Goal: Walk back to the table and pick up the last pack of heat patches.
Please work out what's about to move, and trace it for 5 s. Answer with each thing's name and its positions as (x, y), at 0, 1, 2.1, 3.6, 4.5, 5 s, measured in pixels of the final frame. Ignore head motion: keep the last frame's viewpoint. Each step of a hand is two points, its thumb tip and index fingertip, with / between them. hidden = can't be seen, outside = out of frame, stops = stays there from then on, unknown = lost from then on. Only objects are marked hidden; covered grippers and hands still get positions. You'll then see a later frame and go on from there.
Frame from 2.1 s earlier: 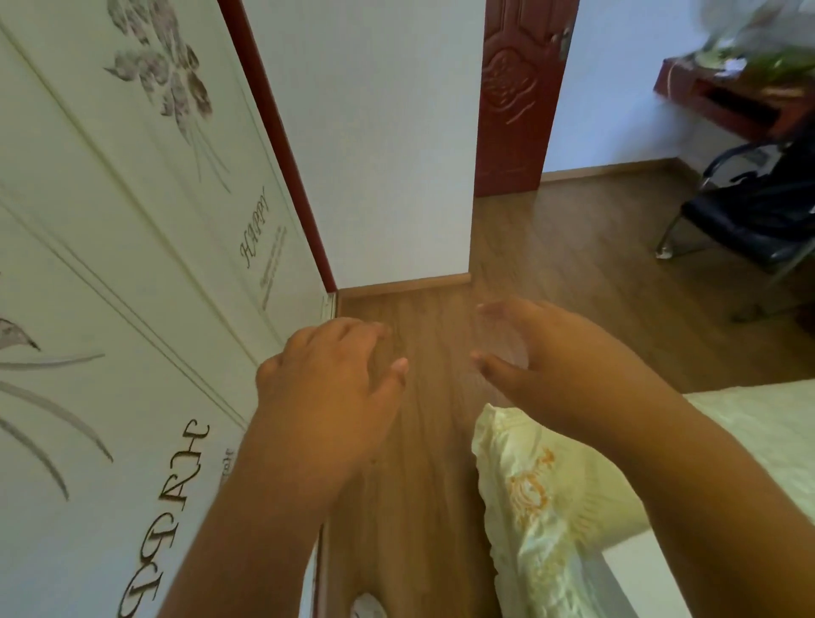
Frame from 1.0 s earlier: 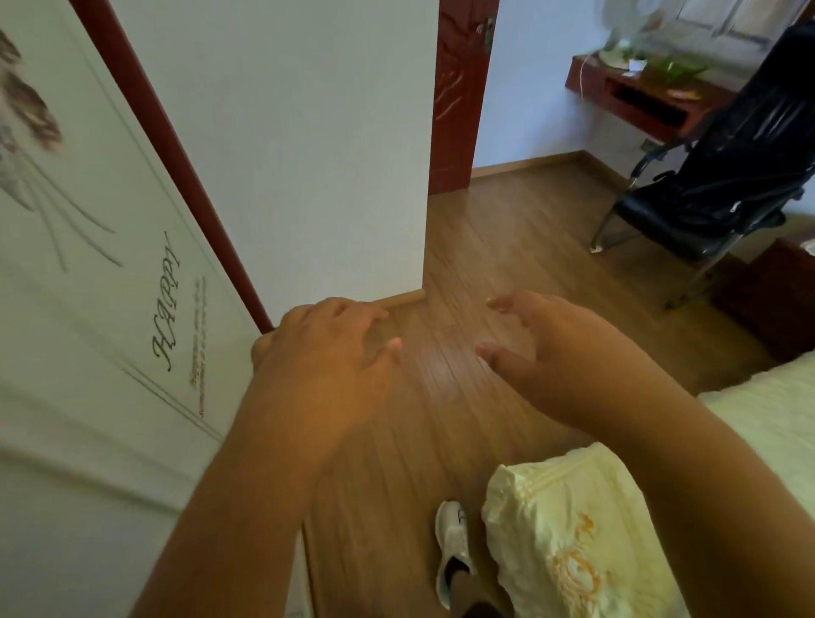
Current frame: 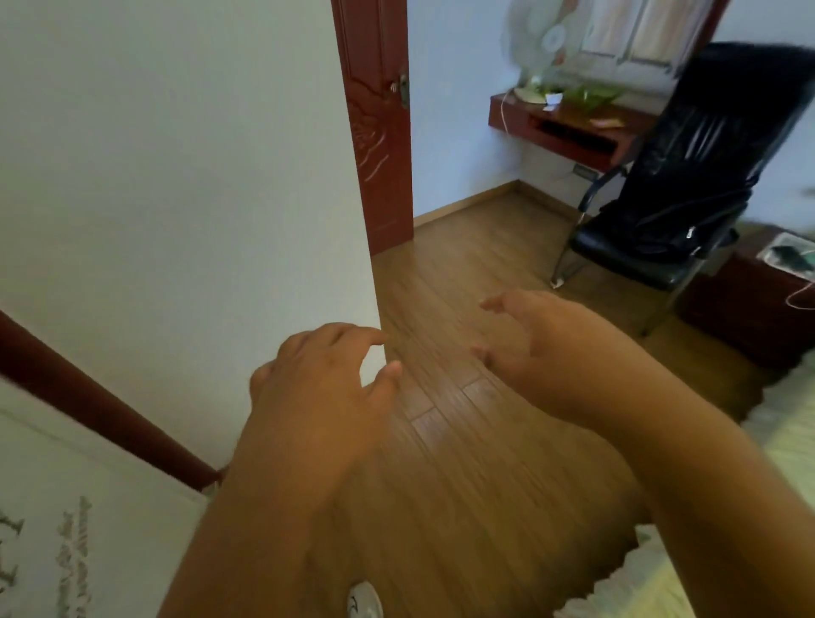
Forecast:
left hand: (403, 358)/(380, 324) (406, 206)/(406, 191) (613, 86)/(617, 74) (585, 42)/(582, 39) (563, 28)/(565, 24) (575, 22)/(573, 18)
right hand: (465, 344)/(473, 292) (445, 213)/(469, 185) (641, 95)/(667, 75) (598, 40)/(606, 29) (583, 31)/(597, 23) (596, 22)/(608, 16)

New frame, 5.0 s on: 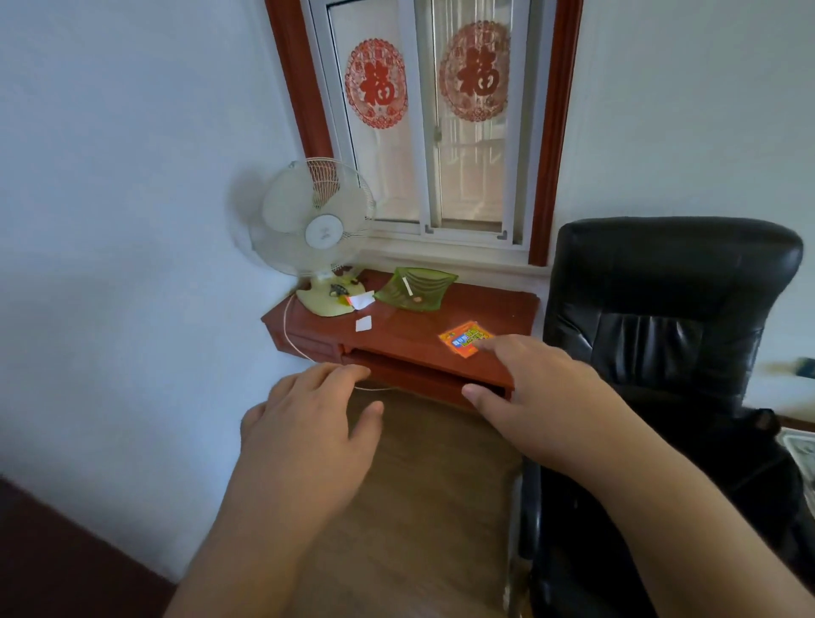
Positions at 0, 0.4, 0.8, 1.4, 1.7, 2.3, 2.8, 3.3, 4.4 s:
orange heat patch packet: (466, 338) (466, 338) (466, 338) (466, 338) (466, 338) (466, 337) (472, 346) (464, 353) (480, 281)
orange heat patch packet: hidden hidden hidden hidden hidden hidden hidden (448, 331) (436, 266)
left hand: (383, 392)/(366, 353) (377, 355)/(364, 335) (363, 299)/(359, 287) (400, 293)/(401, 285) (415, 292)/(415, 286) (436, 324)/(436, 320) (444, 336)/(444, 336) (447, 340)/(448, 342) (429, 268)/(430, 259)
right hand: (457, 379)/(473, 327) (440, 333)/(450, 305) (416, 296)/(430, 275) (435, 299)/(449, 291) (450, 297)/(460, 288) (464, 334)/(479, 339) (460, 348)/(497, 338) (455, 350)/(474, 352) (480, 276)/(481, 274)

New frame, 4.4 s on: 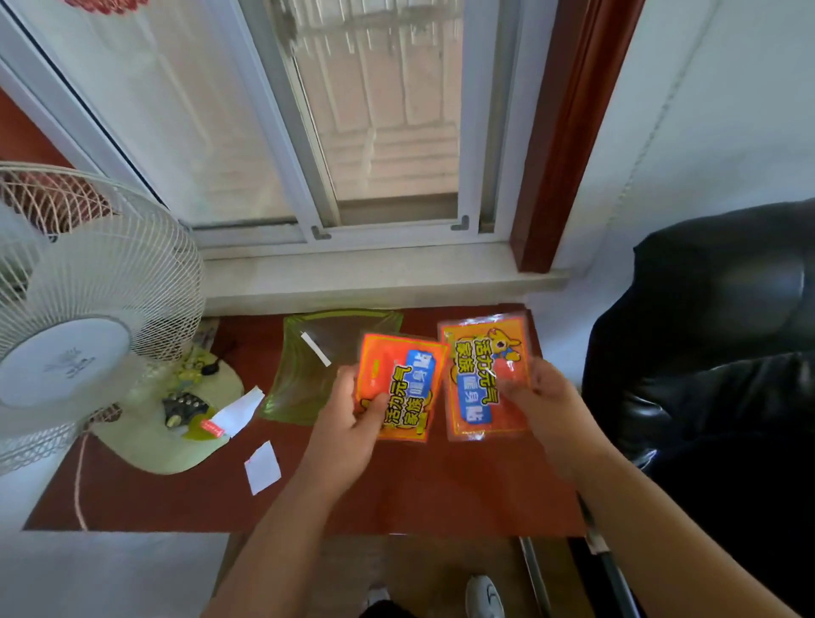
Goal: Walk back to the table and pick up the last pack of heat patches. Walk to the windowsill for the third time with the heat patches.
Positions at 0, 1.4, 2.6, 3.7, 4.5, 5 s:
orange heat patch packet: (486, 376) outside hidden hidden hidden hidden
orange heat patch packet: (397, 387) outside hidden hidden hidden hidden
left hand: (382, 395)/(377, 372) outside unknown
right hand: (496, 383)/(494, 375) outside unknown

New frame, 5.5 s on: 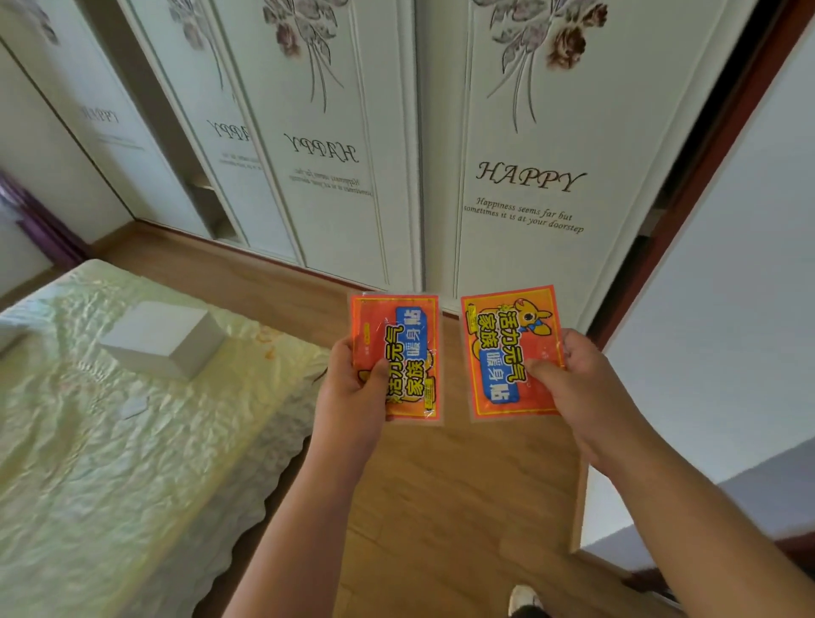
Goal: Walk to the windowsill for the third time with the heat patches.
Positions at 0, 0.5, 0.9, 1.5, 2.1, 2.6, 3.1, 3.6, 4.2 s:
orange heat patch packet: (513, 353) (435, 251) (448, 192) (453, 148) (355, 131) (294, 119) (281, 98) (291, 91) (204, 89)
orange heat patch packet: (395, 357) (346, 281) (381, 213) (396, 160) (298, 138) (252, 131) (245, 112) (254, 101) (168, 98)
left hand: (383, 361)/(383, 340) (337, 285)/(335, 270) (373, 214)/(370, 201) (389, 161)/(387, 152) (292, 140)/(289, 129) (247, 134)/(243, 125) (242, 114)/(236, 108) (251, 103)/(247, 98) (164, 99)/(160, 93)
right hand: (524, 353)/(521, 339) (443, 253)/(440, 243) (454, 190)/(451, 182) (461, 150)/(458, 140) (359, 129)/(356, 124) (299, 118)/(294, 113) (286, 96)/(281, 92) (295, 90)/(291, 86) (207, 86)/(204, 83)

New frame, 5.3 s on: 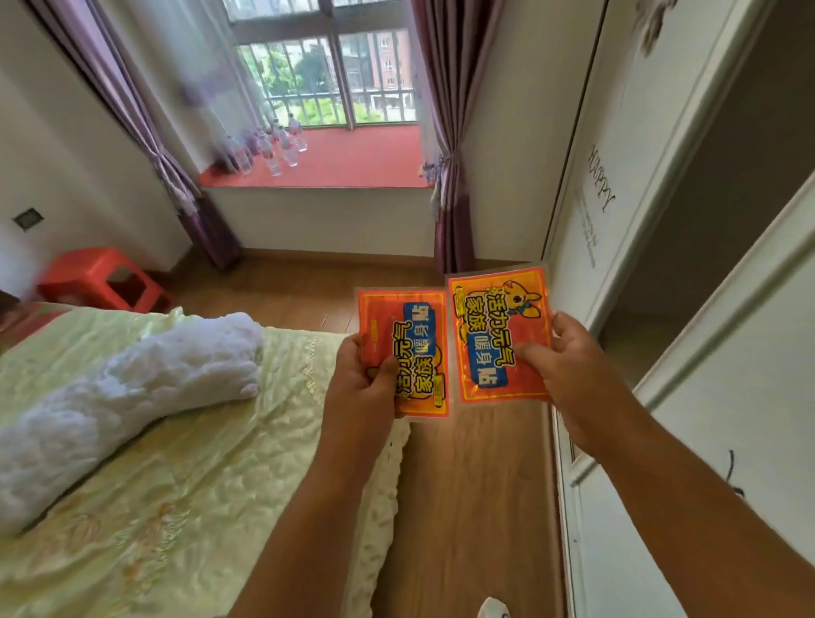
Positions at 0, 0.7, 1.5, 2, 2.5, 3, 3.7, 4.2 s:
orange heat patch packet: (500, 334) (583, 235) (441, 145) (440, 101) (479, 75) (478, 65) (378, 73) (365, 67)
orange heat patch packet: (404, 352) (502, 231) (389, 146) (396, 103) (442, 79) (443, 69) (345, 73) (336, 66)
left hand: (390, 357)/(390, 337) (491, 232)/(493, 217) (382, 149)/(382, 137) (394, 102)/(388, 94) (437, 83)/(436, 71) (439, 73)/(439, 63) (342, 74)/(341, 68) (332, 66)/(331, 61)
right hand: (515, 334)/(513, 320) (592, 237)/(594, 225) (450, 145)/(446, 134) (445, 100)/(442, 92) (484, 73)/(482, 67) (482, 66)/(480, 60) (382, 74)/(380, 67) (368, 69)/(367, 63)

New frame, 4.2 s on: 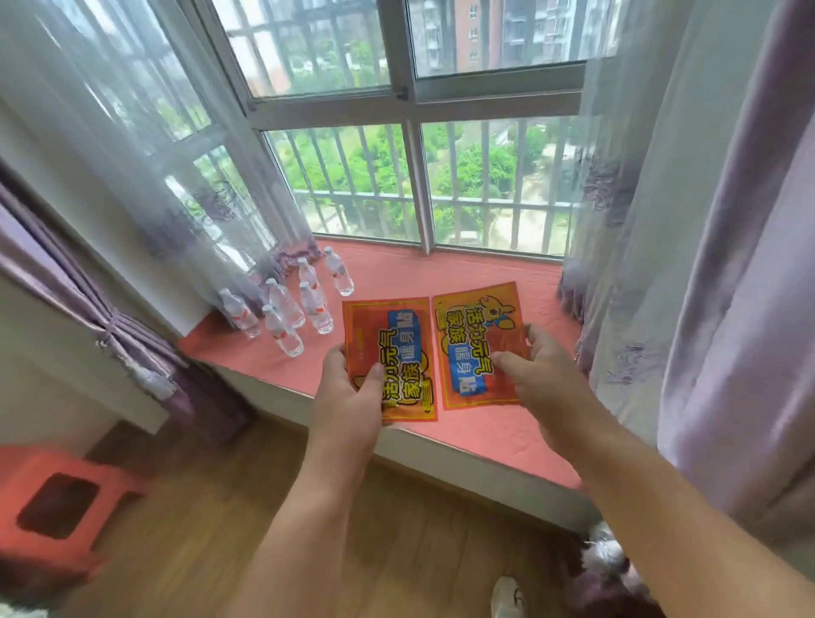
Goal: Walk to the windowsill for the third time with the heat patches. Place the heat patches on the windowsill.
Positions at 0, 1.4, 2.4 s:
orange heat patch packet: (481, 347) (536, 254) hidden
orange heat patch packet: (390, 359) (505, 257) (538, 388)
left hand: (376, 360)/(374, 342) (496, 244)/(506, 245) (523, 377)/(528, 381)
right hand: (493, 353)/(490, 334) (520, 255)/(532, 252) (552, 403)/(567, 394)

